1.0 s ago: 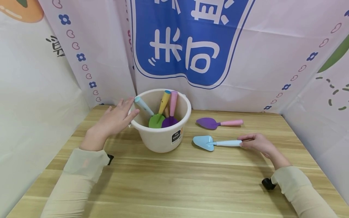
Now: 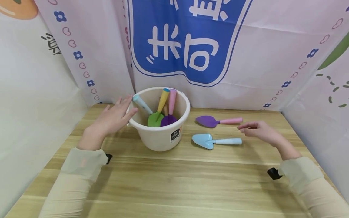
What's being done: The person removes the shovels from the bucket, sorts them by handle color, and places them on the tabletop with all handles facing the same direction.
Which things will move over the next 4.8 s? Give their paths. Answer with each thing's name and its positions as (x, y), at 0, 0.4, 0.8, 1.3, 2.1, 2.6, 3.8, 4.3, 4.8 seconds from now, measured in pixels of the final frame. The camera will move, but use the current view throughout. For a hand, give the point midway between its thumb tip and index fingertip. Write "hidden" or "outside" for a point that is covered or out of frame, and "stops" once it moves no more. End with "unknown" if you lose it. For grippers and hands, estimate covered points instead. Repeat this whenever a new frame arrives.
right hand: (235, 129) (228, 120) (220, 108) (203, 97) (179, 89) (170, 91) (168, 93) (167, 95) (169, 98)

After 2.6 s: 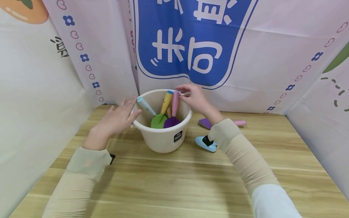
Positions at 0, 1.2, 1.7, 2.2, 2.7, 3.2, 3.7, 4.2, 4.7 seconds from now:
purple shovel with pink handle: (174, 113) (174, 113) (175, 114) (176, 115) (175, 116) (175, 113) (176, 109) (180, 103) (190, 96)
right hand: (173, 93) (172, 95) (171, 97) (172, 100) (171, 102) (176, 98) (183, 94) (193, 88) (211, 78)

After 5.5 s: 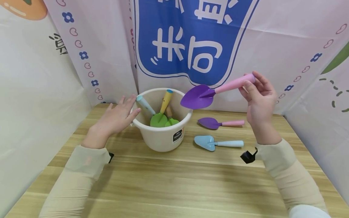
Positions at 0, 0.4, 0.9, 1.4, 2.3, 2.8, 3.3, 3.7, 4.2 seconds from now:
purple shovel with pink handle: (215, 91) (229, 92) (242, 92) (257, 97) (270, 107) (277, 114) (279, 120) (273, 123) (270, 124)
right hand: (243, 75) (259, 79) (273, 84) (286, 89) (295, 100) (300, 107) (298, 113) (291, 115) (288, 117)

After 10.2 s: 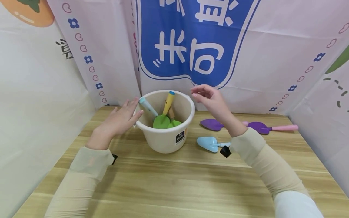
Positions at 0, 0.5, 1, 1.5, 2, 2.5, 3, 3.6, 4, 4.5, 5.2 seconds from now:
green shovel with yellow handle: (165, 113) (165, 113) (164, 113) (164, 113) (165, 113) (162, 114) (160, 112) (166, 111) (171, 108) (177, 101) (190, 98)
right hand: (188, 93) (171, 94) (166, 94) (165, 95) (165, 95) (160, 97) (157, 94) (164, 92) (172, 89) (187, 84) (209, 80)

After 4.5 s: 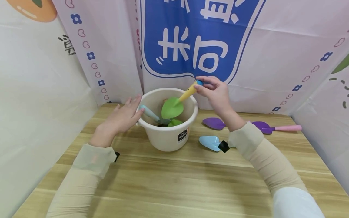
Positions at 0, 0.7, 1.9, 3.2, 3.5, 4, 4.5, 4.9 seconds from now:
green shovel with yellow handle: (181, 99) (193, 96) (219, 108) hidden (230, 157) (231, 168) (230, 170) (229, 171)
right hand: (190, 82) (214, 78) (248, 99) unknown

